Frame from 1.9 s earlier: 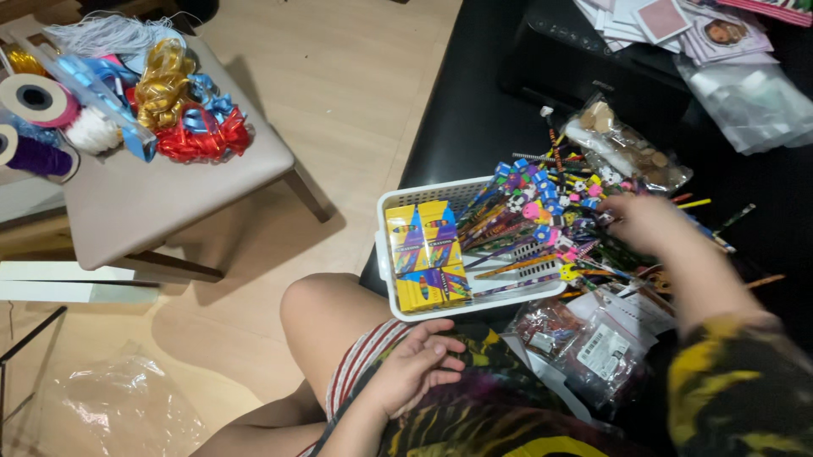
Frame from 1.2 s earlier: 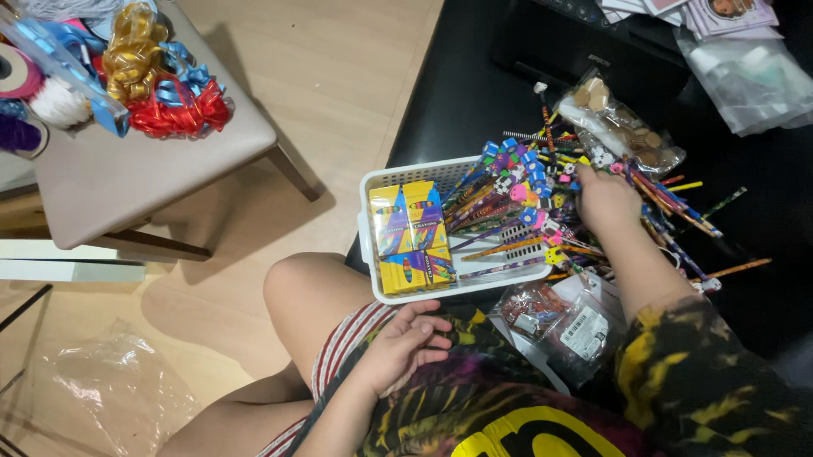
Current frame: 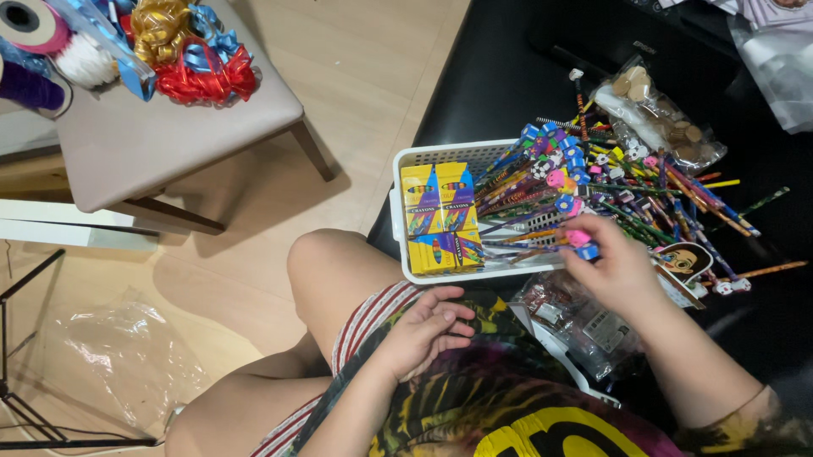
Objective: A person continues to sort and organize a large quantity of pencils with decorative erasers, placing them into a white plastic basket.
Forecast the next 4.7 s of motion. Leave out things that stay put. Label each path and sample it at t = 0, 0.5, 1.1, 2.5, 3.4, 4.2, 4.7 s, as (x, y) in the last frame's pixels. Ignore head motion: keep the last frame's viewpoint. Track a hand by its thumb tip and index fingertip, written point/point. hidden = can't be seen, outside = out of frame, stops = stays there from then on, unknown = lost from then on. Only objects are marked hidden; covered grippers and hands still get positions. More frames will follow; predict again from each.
pencil with blue eraser: (544, 253) (559, 255) (553, 255) hidden (566, 257) (565, 253) (560, 248)
orange pencil with pink eraser: (536, 237) (556, 246) (545, 248) (563, 244) (571, 244) (567, 246) (558, 238)
left hand: (454, 320)/(463, 302) (483, 347)/(489, 314) (548, 287)/(523, 243) (562, 294)/(538, 238) (583, 283)/(560, 223) (576, 275)/(545, 226) (550, 257)/(537, 253)
right hand: (564, 261)/(569, 233) (594, 263)/(593, 229) (577, 274)/(573, 238) (595, 253)/(593, 224) (651, 239)/(661, 205) (581, 275)/(582, 234) (591, 265)/(584, 226)

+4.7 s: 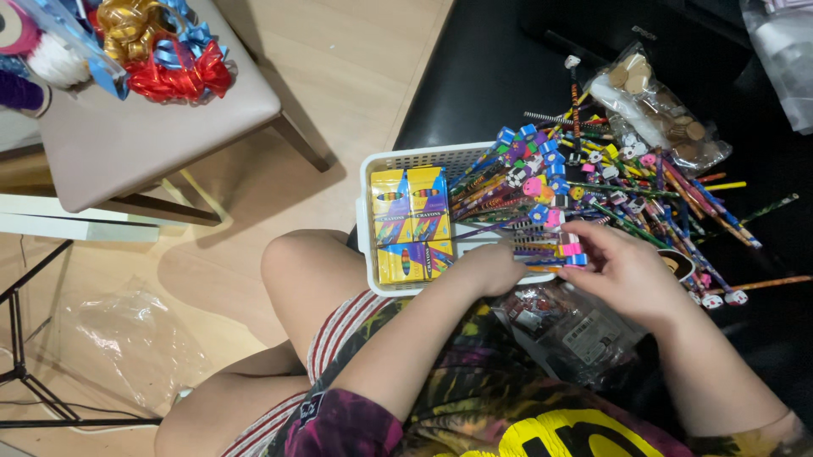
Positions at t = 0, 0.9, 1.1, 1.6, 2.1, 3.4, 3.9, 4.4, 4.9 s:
orange pencil with pink eraser: (536, 249) (526, 241) (530, 241) (539, 243) (541, 241) (518, 235) (527, 232) (532, 238) (528, 229)
left hand: (527, 269)/(517, 261) (538, 274)/(522, 234) (543, 276)/(530, 234) (533, 266)/(537, 235) (530, 267)/(534, 233) (541, 279)/(528, 272) (544, 278)/(533, 254) (541, 280)/(536, 251) (541, 280)/(526, 278)
right hand: (567, 281)/(564, 238) (575, 269)/(579, 230) (575, 270)/(581, 230) (588, 253)/(591, 228) (563, 252)/(565, 236) (561, 256)/(581, 219) (566, 241)/(584, 225) (557, 254)/(567, 223) (572, 244)/(581, 227)

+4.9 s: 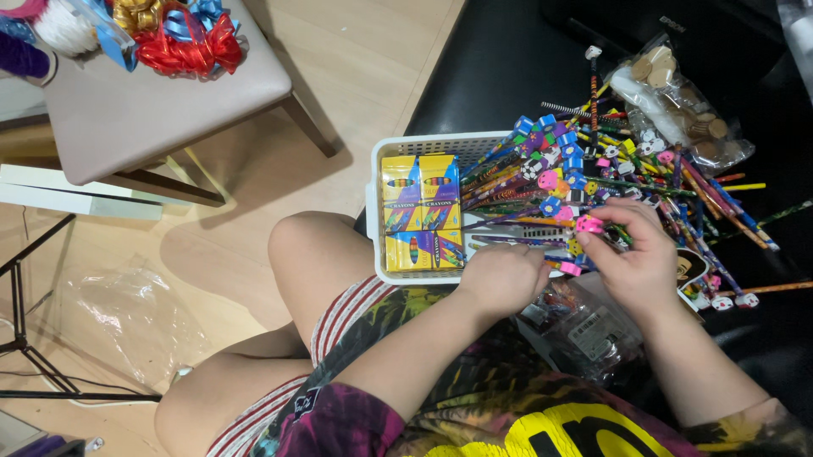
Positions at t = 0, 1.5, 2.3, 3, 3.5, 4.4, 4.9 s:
left hand: (550, 274)/(534, 272) (541, 266)/(525, 258) (534, 260)/(524, 261) (540, 263)/(516, 251) (543, 259)/(515, 242) (533, 263)/(513, 238) (537, 267)/(514, 247)
right hand: (585, 240)/(595, 222) (576, 288)/(593, 245) (589, 277)/(587, 261) (584, 266)/(600, 260) (571, 302)/(572, 272) (598, 279)/(578, 270) (592, 276)/(589, 249)

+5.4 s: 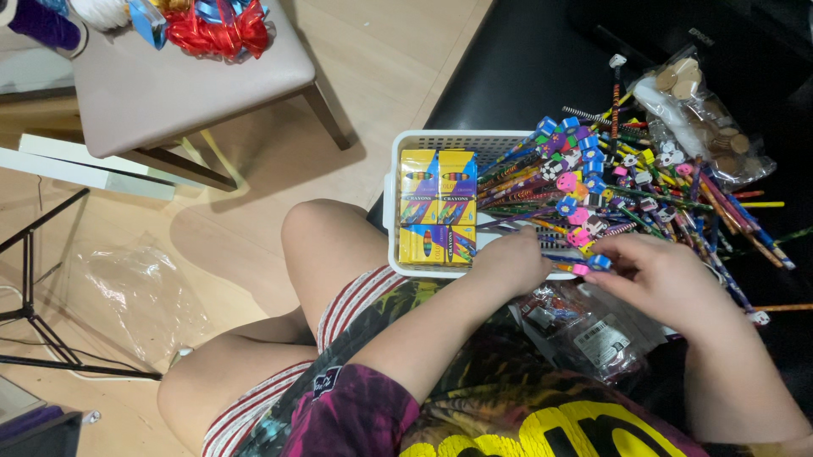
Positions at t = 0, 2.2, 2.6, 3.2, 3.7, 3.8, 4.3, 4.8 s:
pencil with blue eraser: (559, 259) (539, 265) stops
yellow-orange pencil with pink topper: (556, 267) (529, 280) stops
pink and blue pencil pair with white erasers: hidden (678, 216) (737, 169) (557, 306) (459, 311) (460, 310) (454, 313) (387, 305)
left hand: (550, 268)/(530, 249) (206, 215)/(223, 211) unknown
right hand: (592, 289)/(593, 262) (674, 249)/(688, 232) (718, 194)/(725, 172) (451, 344)/(461, 337) (484, 319)/(490, 269) (515, 275)/(516, 231) (497, 293)/(477, 252) (498, 259)/(496, 267)

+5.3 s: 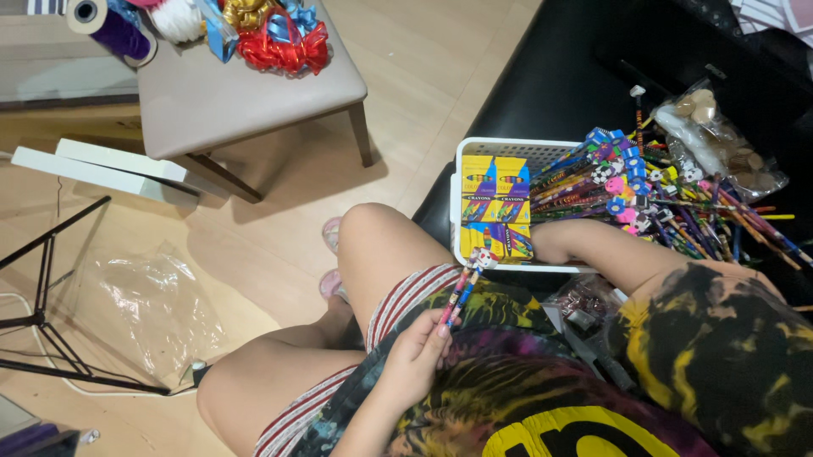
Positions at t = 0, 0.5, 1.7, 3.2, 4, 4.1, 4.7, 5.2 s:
pink and blue pencil pair with white erasers: (460, 296) (465, 295) (438, 295) (487, 302) (488, 310) (485, 313) (505, 328) (624, 247)
left hand: (446, 333)/(461, 330) (451, 333)/(463, 329) (442, 314)/(454, 314) (463, 338)/(473, 330) (465, 345)/(473, 338) (464, 346)/(473, 340) (489, 352)/(485, 348) (479, 337)/(476, 310)
right hand: (542, 261)/(531, 271) (541, 260)/(530, 271) (463, 334)/(470, 323) (524, 268)/(504, 258) (519, 283)/(502, 275) (518, 287)/(502, 278) (563, 336)/(544, 301) (706, 265)/(707, 232)

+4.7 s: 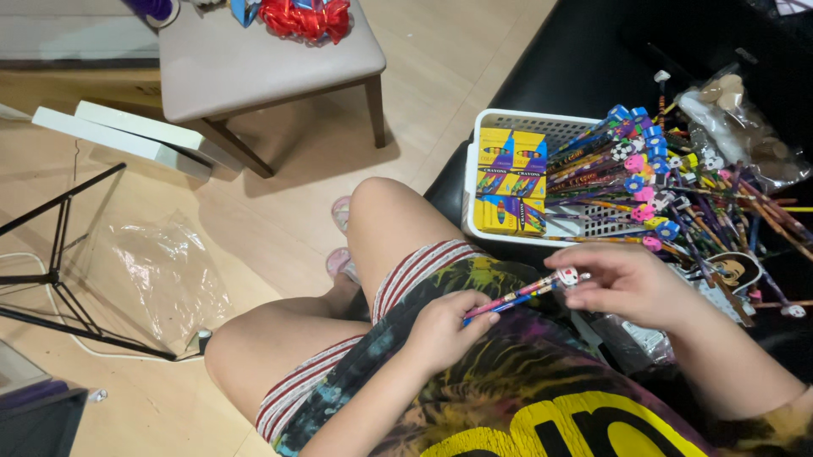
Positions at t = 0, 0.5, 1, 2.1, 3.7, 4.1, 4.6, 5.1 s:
pink and blue pencil pair with white erasers: (514, 298) (642, 225) (591, 222) (604, 223) stops
green pencils: hidden hidden hidden hidden (795, 223) (496, 279) (530, 303) (491, 262)
purple pencil with white eraser: hidden hidden hidden hidden (781, 224) (529, 258) (585, 270) (641, 203)
left hand: (496, 322)/(492, 320) (486, 309)/(484, 284) (479, 306)/(480, 288) (473, 302)/(476, 286) (470, 303)/(470, 287) (518, 332)/(505, 285) (517, 334)/(523, 333) (499, 312)/(504, 313)
right hand: (573, 308)/(555, 274) (723, 246)/(726, 213) (627, 237)/(622, 213) (762, 193)/(767, 184) outside (515, 258)/(504, 251) (601, 261)/(605, 230) (699, 201)/(721, 194)

